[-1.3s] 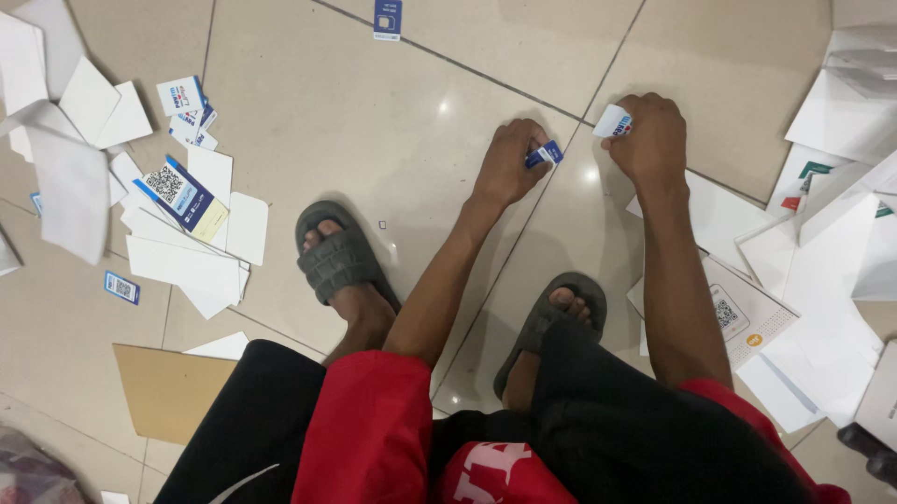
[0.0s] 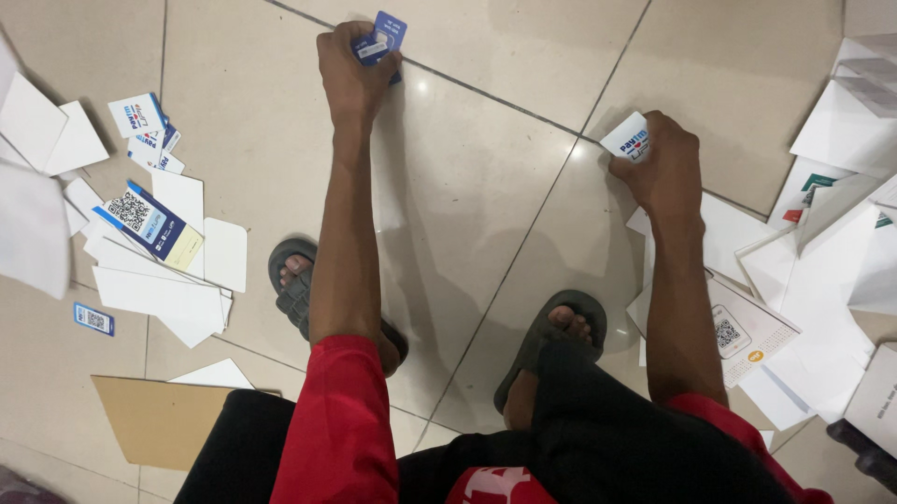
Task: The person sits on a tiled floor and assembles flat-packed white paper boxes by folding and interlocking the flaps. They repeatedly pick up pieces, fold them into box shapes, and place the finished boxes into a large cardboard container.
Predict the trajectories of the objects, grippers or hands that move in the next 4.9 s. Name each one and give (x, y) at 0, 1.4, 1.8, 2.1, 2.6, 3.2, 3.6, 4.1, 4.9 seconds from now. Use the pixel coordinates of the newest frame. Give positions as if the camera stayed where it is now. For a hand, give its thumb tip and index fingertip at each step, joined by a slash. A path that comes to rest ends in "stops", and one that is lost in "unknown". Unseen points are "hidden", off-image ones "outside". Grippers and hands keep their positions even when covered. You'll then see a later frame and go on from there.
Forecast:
white Paytm cards: (626, 137) (632, 161) (633, 187) (616, 186) (612, 183) outside outside outside outside
blue SIM cards with barcode labels: (370, 48) (553, 158) (596, 180) (592, 190) hidden hidden hidden hidden hidden
blue SIM card: (390, 31) (570, 154) hidden hidden hidden hidden hidden hidden hidden
white Jio soundbox carton: (732, 329) (732, 329) (732, 329) (732, 329) (732, 329) (732, 329) hidden hidden (674, 351)
left hand: (396, 55)/(369, 29) (561, 157)/(552, 150) (592, 188)/(597, 179) (588, 201)/(600, 175) (591, 208)/(605, 174) (590, 116)/(596, 86) (583, 110)/(596, 83) (588, 116)/(596, 96) (592, 239)/(598, 210)
right hand: (612, 164)/(638, 135) (597, 178)/(625, 159) (616, 194)/(628, 177) (617, 192)/(630, 178) (614, 196)/(628, 171) outside outside outside (697, 362)/(774, 357)

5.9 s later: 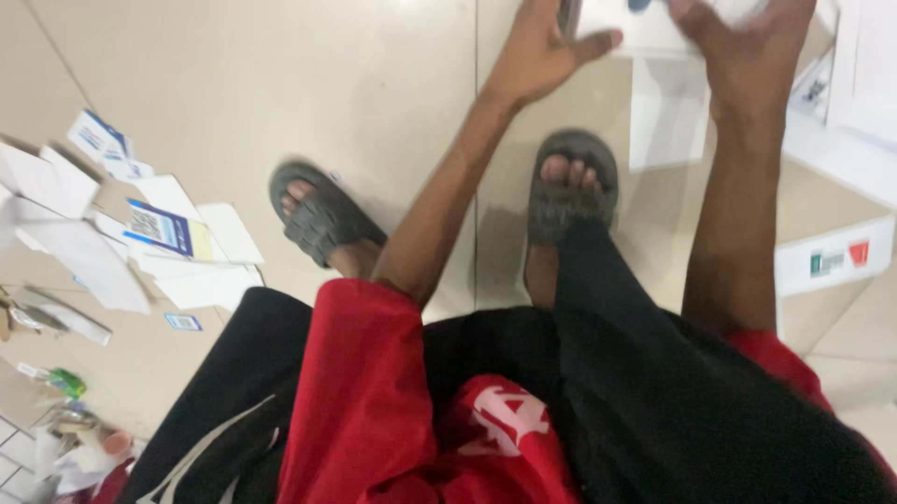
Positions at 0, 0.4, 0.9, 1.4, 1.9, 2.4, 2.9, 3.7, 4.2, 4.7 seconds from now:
white Jio soundbox carton: (652, 21) (645, 64) (658, 59) outside outside outside outside stops
white Jio soundbox carton: outside outside outside outside outside outside outside outside (850, 85) (741, 56)
left hand: (605, 57)/outside (577, 109)/(563, 58) (605, 106)/(584, 18) outside outside outside outside (648, 68)/(655, 2) (659, 94)/outside (623, 47)/outside
right hand: (649, 55)/outside (643, 106)/(736, 34) (669, 95)/(701, 50) outside outside outside (590, 18)/outside outside (839, 64)/outside (705, 70)/outside

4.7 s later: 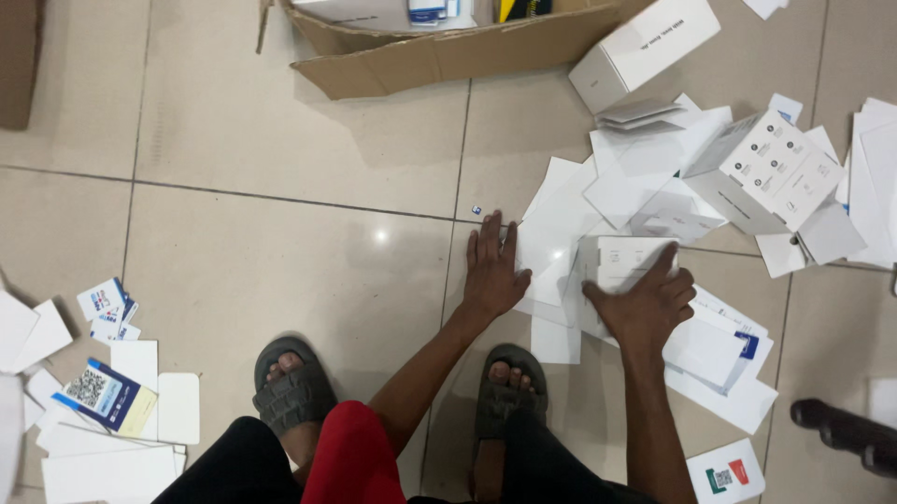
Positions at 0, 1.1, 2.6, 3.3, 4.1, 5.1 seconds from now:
white Jio soundbox carton: (626, 280) (524, 238) hidden hidden hidden hidden
bundle of long white sheets: (708, 336) (708, 336) hidden (654, 312) (608, 283) (541, 252)
left hand: (528, 272)/(511, 224) (456, 238)/(457, 219) (431, 155)/(428, 146) (502, 250)/(508, 219) (520, 246)/(522, 204) (472, 235)/(471, 220)
right hand: (583, 291)/(673, 247) (492, 262)/(525, 196) outside (546, 309)/(590, 286) (632, 327)/(660, 252) (571, 255)/(563, 248)

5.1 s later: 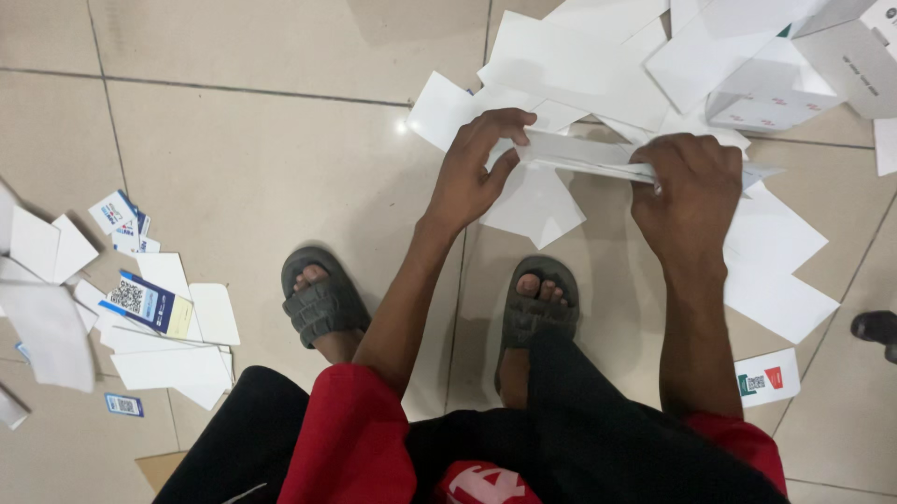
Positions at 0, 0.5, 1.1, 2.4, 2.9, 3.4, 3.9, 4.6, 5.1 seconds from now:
bundle of long white sheets: (596, 154) (560, 129) (567, 169) outside hidden hidden hidden outside outside
"We're hiring" flyer: (729, 171) (659, 134) (648, 161) stops
left hand: (521, 153)/(523, 133) (499, 138)/(505, 117) (493, 170)/(499, 134) (468, 59)/(477, 50) (482, 64)/(480, 55) (486, 62)/(482, 55) (487, 58)/(483, 48) stops
right hand: (647, 173)/(641, 166) (625, 156)/(618, 147) (609, 184)/(618, 154) outside unknown

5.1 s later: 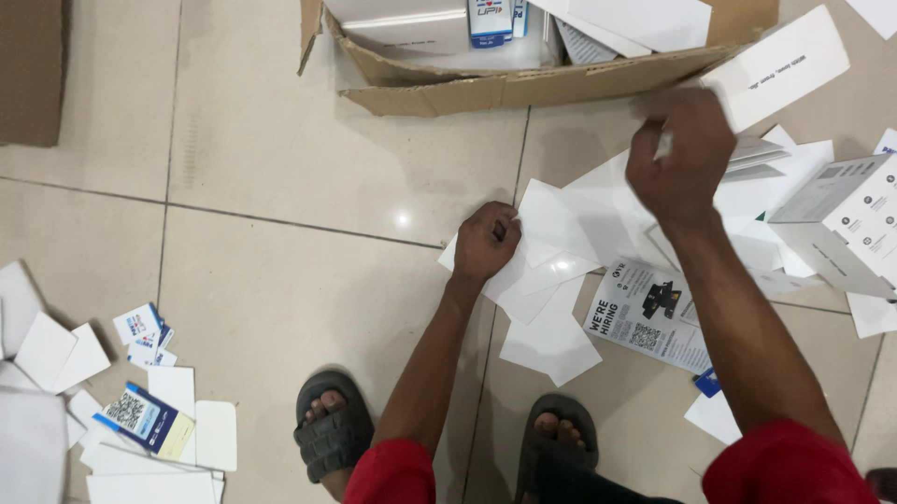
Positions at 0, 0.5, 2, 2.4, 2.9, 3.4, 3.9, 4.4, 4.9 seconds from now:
stack of long white cards: (554, 245) (546, 263) (527, 272) (532, 235) (536, 233) (548, 235) (548, 226) (674, 46) (610, 16)
left hand: (516, 223)/(513, 214) (528, 327)/(501, 261) (503, 318)/(477, 266) (471, 275)/(416, 235) (468, 259)/(443, 231) (473, 249)/(472, 240) (456, 259)/(460, 224) (510, 65)/(498, 9) (519, 57)/(509, 53)
right hand: (648, 118)/(641, 104) (578, 289)/(572, 200) (520, 284)/(532, 259) (539, 262)/(551, 233) (525, 257)/(527, 239) (560, 246)/(559, 235) (617, 232)/(624, 216) (792, 69)/(811, 15) (692, 15)/outside

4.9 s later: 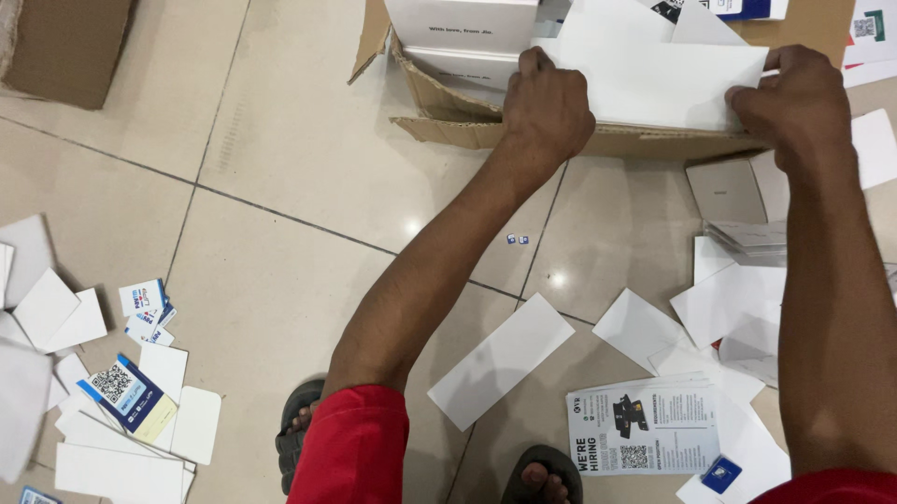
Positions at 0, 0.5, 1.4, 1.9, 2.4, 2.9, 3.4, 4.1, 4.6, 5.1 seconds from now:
long white card: (500, 361) (500, 361) (500, 361) (500, 361) (520, 343) (520, 331) (544, 337) (565, 348) (577, 323) (598, 423)
long white card: (649, 336) (649, 336) (649, 336) (649, 336) (675, 347) (669, 363) (612, 354) (559, 382) stops
folded white QR leaflet: (747, 239) (747, 239) (747, 239) (747, 239) (747, 239) (747, 239) (747, 239) (760, 254) (718, 274) (603, 282)
left hand: (567, 110)/(557, 104) (579, 103)/(558, 97) (565, 103)/(554, 95) (568, 262)/(580, 234) (522, 384)/(560, 351) (526, 353)/(549, 321) (584, 370)/(602, 345) (560, 358)/(591, 346) (575, 342)/(570, 297) (532, 398)/(507, 296)
right hand: (741, 99)/(759, 81) (731, 110)/(771, 73) (725, 90)/(745, 83) (817, 177)/(823, 175) (643, 397)/(673, 333) (669, 399)/(671, 389) (619, 408)/(630, 388) (816, 288)/(801, 280) (832, 311)/(831, 302) (696, 330)/(730, 306)

